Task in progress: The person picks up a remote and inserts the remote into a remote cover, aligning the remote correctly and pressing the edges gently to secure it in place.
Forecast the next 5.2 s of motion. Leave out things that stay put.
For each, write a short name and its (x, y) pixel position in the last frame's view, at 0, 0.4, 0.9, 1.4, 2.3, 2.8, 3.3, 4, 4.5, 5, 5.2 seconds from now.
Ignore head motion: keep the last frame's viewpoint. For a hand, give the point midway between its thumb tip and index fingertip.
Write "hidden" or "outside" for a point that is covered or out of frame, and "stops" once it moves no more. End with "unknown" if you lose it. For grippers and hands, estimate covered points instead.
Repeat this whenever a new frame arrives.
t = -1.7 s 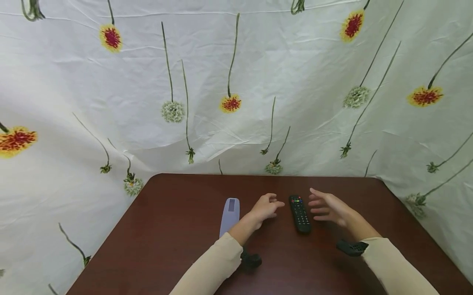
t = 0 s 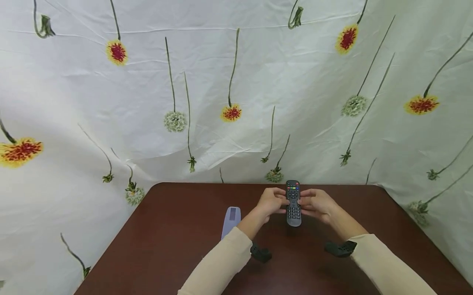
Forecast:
black remote control: (293, 202) (282, 196) (270, 186) (265, 183) (265, 180) (266, 180) (268, 177) (267, 181) (266, 179) (265, 179) (261, 179)
left hand: (280, 197) (268, 190) (255, 179) (251, 179) (251, 181) (252, 181) (253, 173) (251, 178) (251, 175) stops
right hand: (289, 197) (277, 191) (266, 180) (261, 180) (258, 178) (260, 180) (264, 179) (261, 182) (263, 173) (258, 176) (255, 176)

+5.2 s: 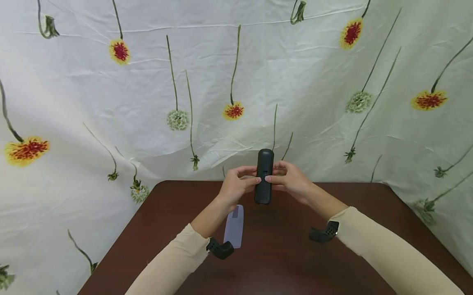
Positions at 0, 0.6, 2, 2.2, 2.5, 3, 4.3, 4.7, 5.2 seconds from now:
black remote control: (264, 177) (254, 175) (249, 190) (248, 192) (246, 195) (245, 198) stops
left hand: (250, 173) (239, 172) (223, 207) stops
right hand: (258, 174) (247, 171) (241, 188) (240, 190) (238, 193) (237, 195) stops

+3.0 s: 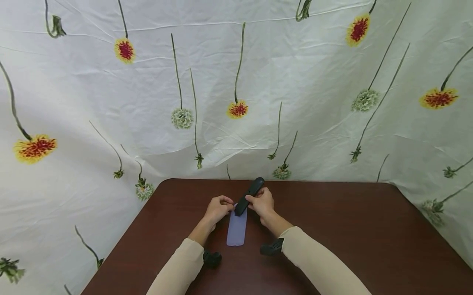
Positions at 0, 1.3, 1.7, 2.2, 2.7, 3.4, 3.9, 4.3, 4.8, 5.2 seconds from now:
black remote control: (249, 197) (248, 200) (246, 199) (247, 198) (252, 188) (270, 175) (277, 173) (275, 164) stops
translucent lavender remote cover: (237, 225) (237, 225) (237, 225) (238, 225) (240, 216) (258, 206) (265, 205) (267, 200) (268, 203) (271, 202)
left hand: (224, 204) (226, 204) (226, 204) (226, 202) (229, 196) (247, 184) (254, 183) (252, 177) stops
right hand: (241, 194) (238, 197) (237, 196) (238, 194) (243, 186) (261, 172) (269, 171) (266, 182) (262, 192) (269, 190)

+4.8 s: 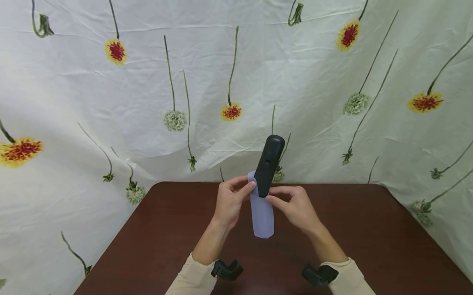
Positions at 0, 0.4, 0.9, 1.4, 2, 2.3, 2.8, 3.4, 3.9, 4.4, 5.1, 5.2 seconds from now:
black remote control: (268, 166) (269, 165) (275, 169) (275, 169) (268, 175) (268, 174) (271, 177) (276, 184) (277, 196) (277, 200) (275, 200) (273, 200)
translucent lavender remote cover: (262, 206) (265, 205) (271, 206) (269, 208) (265, 209) (265, 208) (267, 210) (263, 200) (267, 189) (269, 181) stops
left hand: (246, 180) (248, 181) (253, 185) (252, 183) (252, 184) (252, 183) (255, 186) (255, 190) (258, 191) (257, 190) (250, 179) (247, 177)
right hand: (256, 195) (262, 192) (266, 182) (268, 178) (261, 183) (262, 184) (262, 187) (262, 189) (265, 193) (267, 191) stops

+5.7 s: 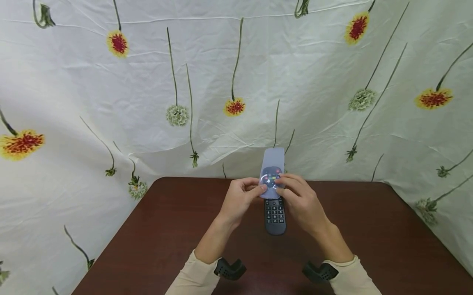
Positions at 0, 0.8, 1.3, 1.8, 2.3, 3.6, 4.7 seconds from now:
black remote control: (273, 200) (272, 195) (272, 195) (272, 194) (272, 194) (267, 184) (268, 183)
translucent lavender remote cover: (272, 173) (270, 165) (271, 167) (273, 167) (273, 166) (266, 157) (267, 157)
left hand: (258, 186) (256, 182) (257, 183) (258, 182) (259, 183) (253, 175) (255, 177)
right hand: (270, 190) (272, 181) (268, 179) (267, 181) (268, 180) (257, 194) (257, 192)

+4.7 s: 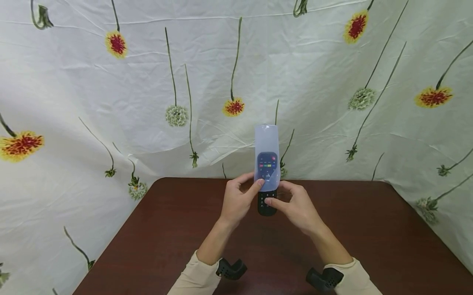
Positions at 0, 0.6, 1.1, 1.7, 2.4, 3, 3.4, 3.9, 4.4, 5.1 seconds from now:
black remote control: (268, 184) (268, 183) (269, 183) (270, 182) (271, 185) (280, 185) (284, 180) stops
translucent lavender remote cover: (267, 157) (268, 159) (269, 160) (269, 159) (270, 163) (281, 162) (288, 157) stops
right hand: (256, 193) (257, 192) (257, 191) (258, 191) (270, 177) (277, 175) (283, 171) (283, 171) (281, 171) (278, 172)

